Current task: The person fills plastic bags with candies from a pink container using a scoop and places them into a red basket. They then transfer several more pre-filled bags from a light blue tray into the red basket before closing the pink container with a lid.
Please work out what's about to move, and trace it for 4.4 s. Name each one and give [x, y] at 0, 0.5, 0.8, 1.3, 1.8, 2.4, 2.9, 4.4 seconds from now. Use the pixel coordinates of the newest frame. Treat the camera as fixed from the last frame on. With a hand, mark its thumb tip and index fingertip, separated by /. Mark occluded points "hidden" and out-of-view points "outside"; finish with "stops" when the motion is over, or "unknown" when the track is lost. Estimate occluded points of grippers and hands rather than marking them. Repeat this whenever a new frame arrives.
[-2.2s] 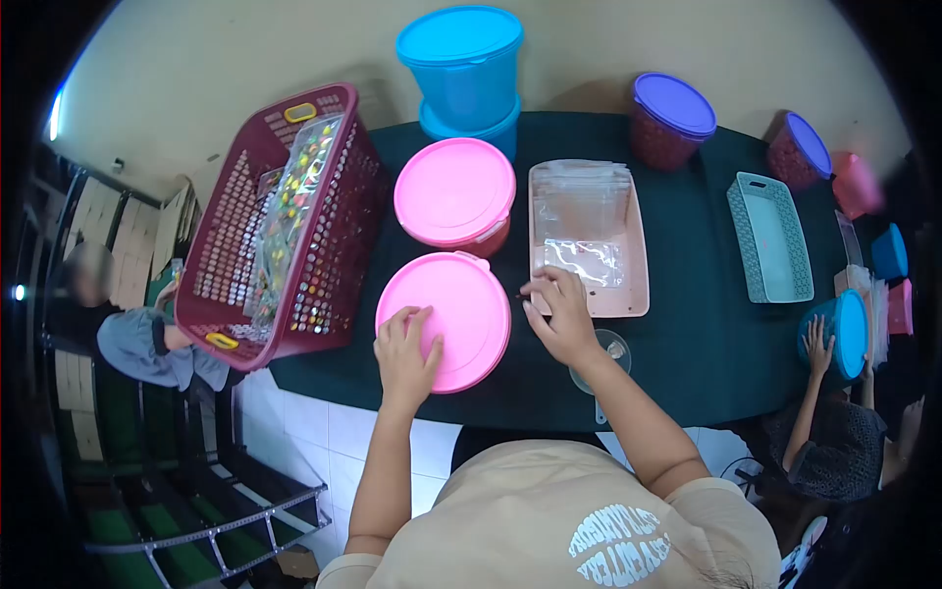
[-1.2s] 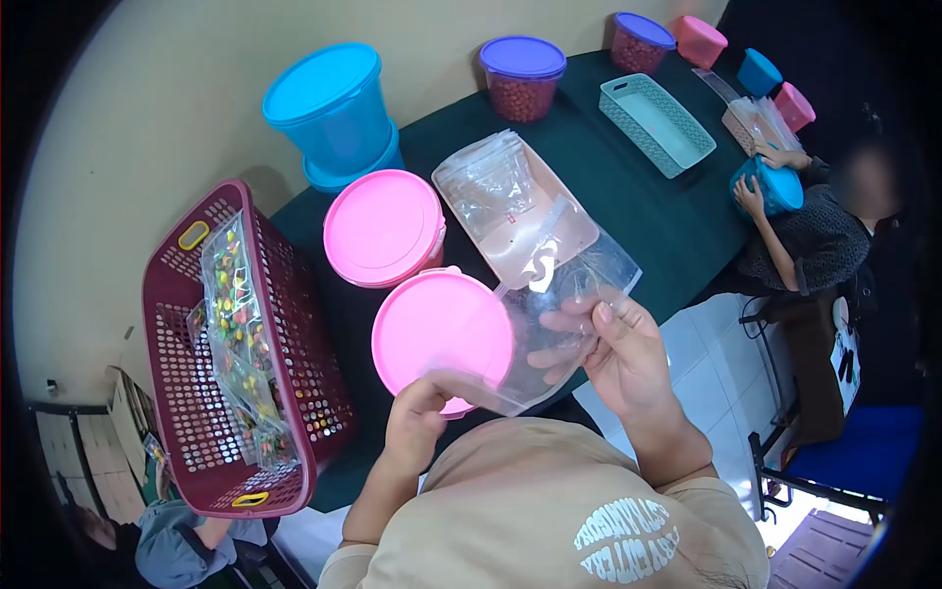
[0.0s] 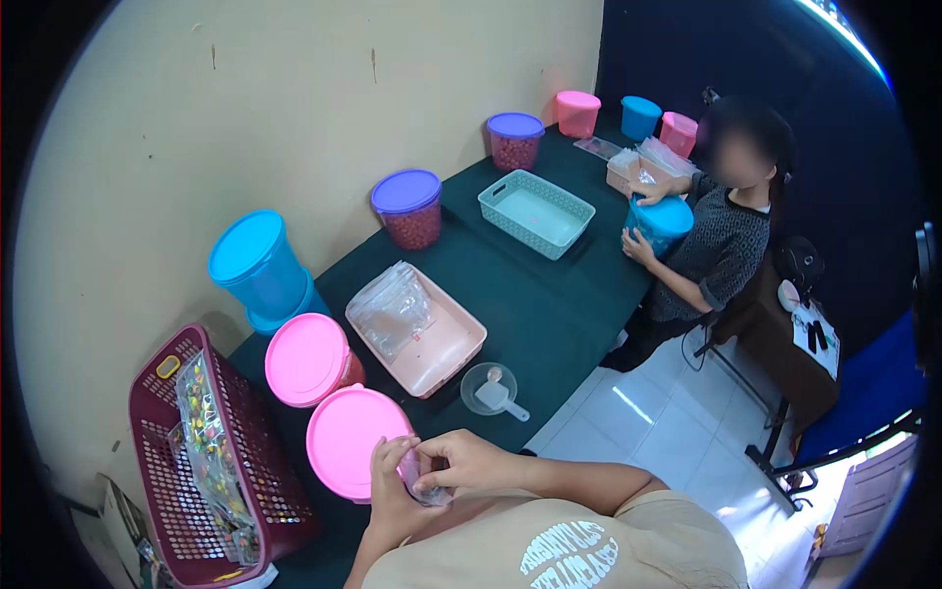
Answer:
round pink lid: [359, 440] [359, 440] [359, 440] [359, 440] [357, 445] [297, 364] [308, 361] [308, 361]
clear plastic bag: [422, 477] [507, 393] [511, 384] [470, 421] [347, 518] [318, 524] [317, 523] [349, 522]
translucent plastic scoop: [497, 398] [497, 398] [497, 398] [497, 398] [497, 398] [494, 396] [492, 395] [431, 354]
left hand: [449, 495]/[407, 445] [517, 424]/[491, 370] [531, 413]/[494, 355] [488, 434]/[449, 398] [366, 515]/[325, 490] [339, 531]/[301, 491] [327, 519]/[310, 500] [355, 505]/[321, 508]
right hand: [415, 488]/[433, 481] [515, 399]/[511, 389] [519, 401]/[502, 380] [487, 420]/[458, 403] [418, 459]/[403, 452] [320, 403]/[317, 398] [475, 388]/[487, 361] [457, 383]/[458, 384]

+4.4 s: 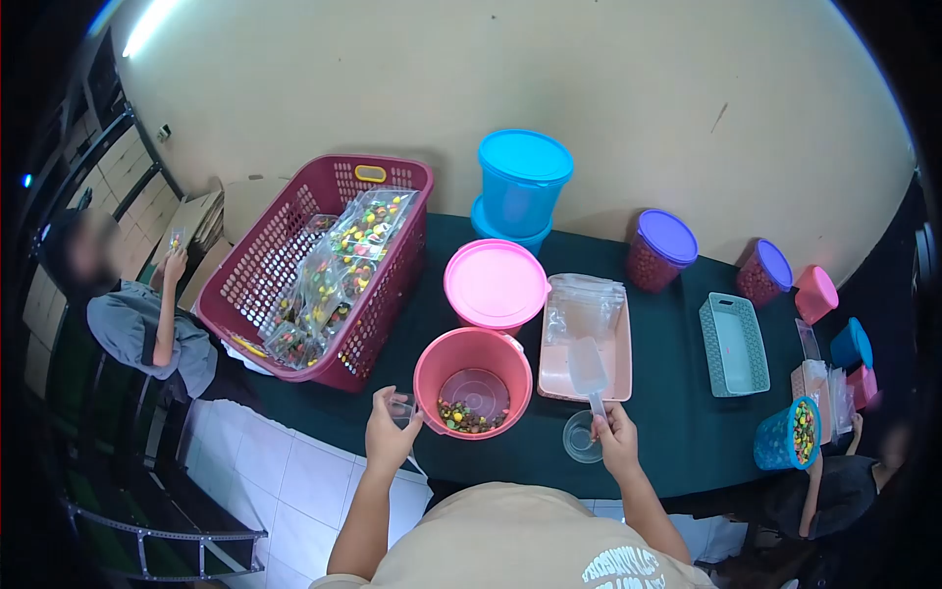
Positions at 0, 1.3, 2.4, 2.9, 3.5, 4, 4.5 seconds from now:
pink plastic container: [473, 383] [473, 383] [516, 420] [521, 425] [518, 419] [472, 388] [472, 388]
clear plastic bag: [403, 421] [443, 396] [456, 430] [460, 430] [455, 431] [411, 401] [392, 382]
translucent plastic scoop: [589, 374] [479, 399] [516, 413] [509, 430] [492, 411] [502, 391] [499, 405]
left hand: [421, 415]/[393, 389] [459, 401]/[453, 370] [471, 431]/[460, 403] [478, 437]/[465, 406] [477, 433]/[459, 402] [425, 400]/[416, 372] [412, 389]/[392, 342]
right hand: [596, 417]/[593, 417] [479, 413]/[482, 407] [539, 434]/[533, 424] [527, 440]/[524, 430] [526, 423]/[513, 415] [543, 411]/[535, 400] [540, 426]/[539, 421]

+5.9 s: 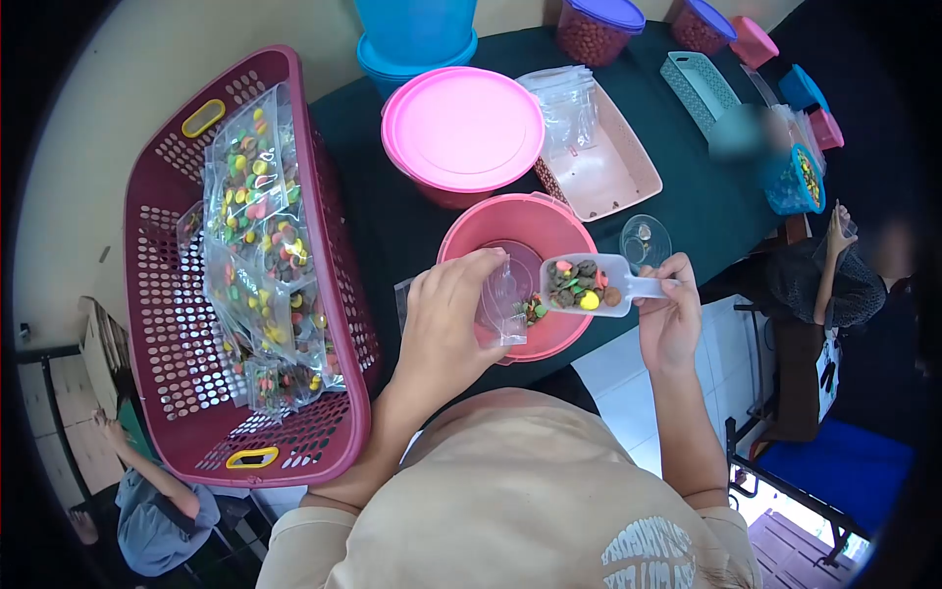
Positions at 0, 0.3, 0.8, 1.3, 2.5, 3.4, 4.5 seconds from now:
pink plastic container: [518, 272] [518, 272] [518, 272] [518, 272] [518, 272] [518, 272] [573, 292]
clear plastic bag: [493, 305] [502, 317] [504, 326] [507, 327] hidden [485, 342] [504, 324]
translucent plastic scoop: [595, 284] [569, 300] [552, 308] [520, 330] hidden [445, 335] [527, 300]
left hand: [503, 333]/[502, 258] [511, 349]/[522, 272] [525, 357]/[532, 277] [545, 337]/[532, 275] [635, 335]/[604, 293] [507, 353]/[458, 274] [526, 328]/[497, 283]
right hand: [668, 281]/[665, 275] [643, 291]/[640, 282] [626, 287]/[624, 276] [539, 345]/[536, 330] [655, 348]/[641, 334] [506, 351]/[477, 331] [558, 313]/[548, 307]

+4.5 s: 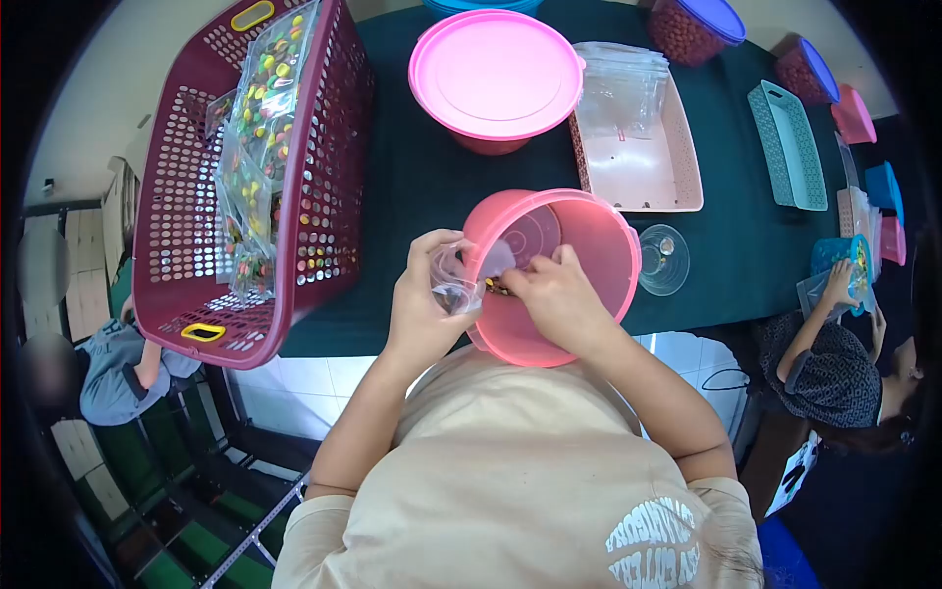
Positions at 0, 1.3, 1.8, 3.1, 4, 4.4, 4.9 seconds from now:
pink plastic container: [548, 274] [591, 278] [526, 249] [526, 249] [526, 249] [548, 259] [562, 265]
clear plastic bag: [453, 280] [528, 336] [451, 304] [516, 315] [429, 325] [455, 290] [489, 293]
translucent plastic scoop: [499, 265] [543, 280] [569, 262] [573, 292] [605, 265] [558, 251] [544, 259]
left hand: [478, 292]/[458, 236] [553, 327]/[524, 289] [477, 295]/[436, 257] [538, 340]/[537, 258] [474, 324]/[443, 273] [482, 308]/[453, 268] [512, 316]/[481, 267]
right hand: [527, 290]/[518, 280] [578, 286]/[567, 280] [644, 254]/[639, 247] [648, 245]/[650, 235] [660, 253]/[662, 222] [588, 267]/[570, 254] [581, 269]/[566, 258]

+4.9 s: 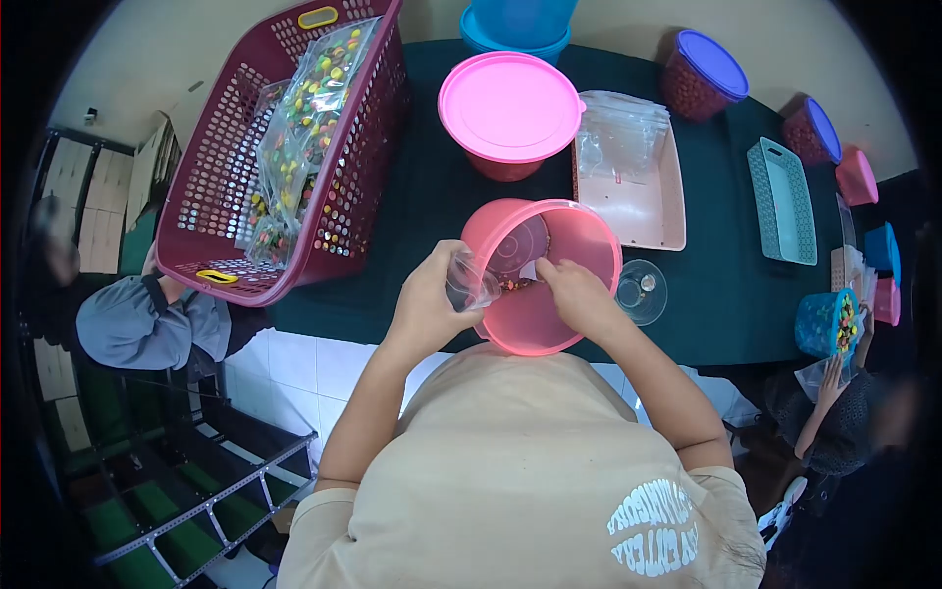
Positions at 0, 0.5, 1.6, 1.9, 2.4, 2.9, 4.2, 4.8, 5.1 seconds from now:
pink plastic container: [540, 274] [542, 276] [538, 271] [544, 272] [547, 273] [545, 274] [484, 243] stops
clear plastic bag: [469, 281] [468, 284] [453, 282] [465, 282] [469, 281] [467, 281] [404, 276] [398, 313] [408, 259]
translucent plastic scoop: [527, 271] [502, 287] [534, 264] [518, 280] [533, 266] [509, 278] [487, 233] [387, 285] [572, 350]
left hand: [486, 305]/[466, 258] [491, 309]/[468, 260] [475, 301]/[456, 252] [484, 301]/[466, 251] [488, 302]/[470, 249] [485, 301]/[469, 248] [425, 287]/[399, 236] [415, 334]/[453, 284] [426, 279]/[431, 228]
right hand: [559, 284]/[547, 273] [530, 296]/[521, 287] [548, 274]/[546, 267] [535, 281]/[529, 264] [545, 270]/[538, 254] [525, 273]/[524, 264] [545, 214]/[549, 207] [424, 315]/[416, 297] [664, 283]/[682, 285]

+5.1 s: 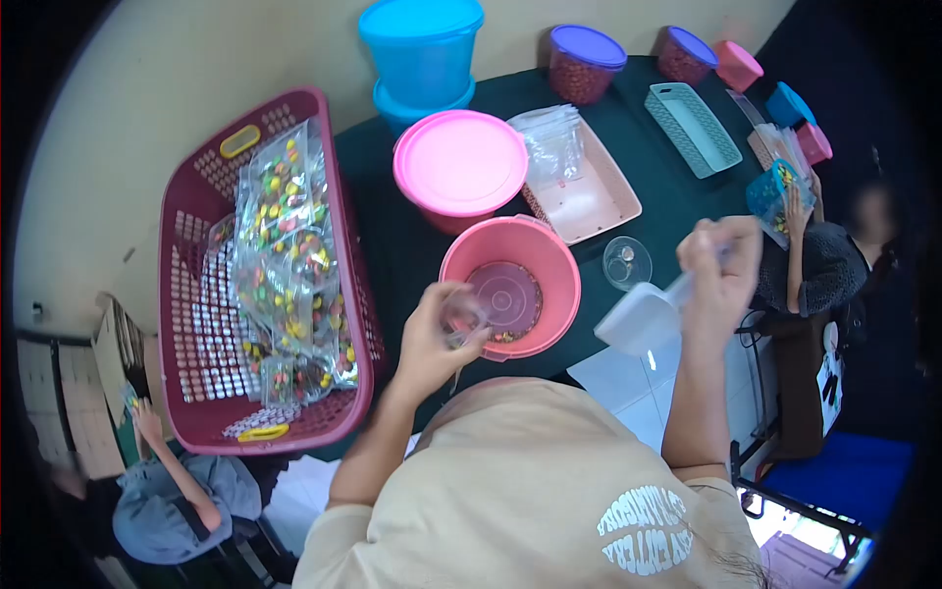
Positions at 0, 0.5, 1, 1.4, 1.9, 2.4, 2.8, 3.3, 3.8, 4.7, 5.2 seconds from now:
round pink lid: [461, 162] [461, 162] [461, 162] [461, 162] [461, 162] [461, 162] [458, 164] [562, 218] [581, 294] [569, 306] [565, 305]
pink plastic container: [509, 287] [517, 283] [529, 274] [561, 273] [632, 202] [704, 164] [686, 171] [641, 251] [601, 307] [584, 320] [577, 322]
clear plastic bag: [461, 327] [438, 331] [443, 320] [446, 329] [500, 306] [511, 307] [510, 310] [510, 310] [510, 310] hidden hidden
translucent plastic scoop: [648, 315] [603, 356] [599, 358] [630, 339] [680, 287] [723, 254] [708, 250] [665, 307] [624, 371] [630, 376] hidden
left hand: [484, 337]/[467, 293] [464, 327]/[436, 294] [465, 329]/[437, 293] [457, 341]/[442, 305] [512, 327]/[501, 290] [549, 317]/[537, 279] [491, 211]/[482, 192] [594, 293]/[606, 293] [587, 370]/[593, 361] [523, 288]/[502, 269] [527, 297]/[501, 266]
right hand: [680, 240]/[692, 235] [583, 283]/[589, 295] [578, 291]/[576, 292] [614, 279]/[610, 274] [696, 212]/[682, 205] [740, 194]/[730, 189] [712, 190]/[711, 191] [654, 246]/[659, 248] [637, 301]/[631, 298] [629, 314]/[630, 325] [640, 303]/[647, 310]

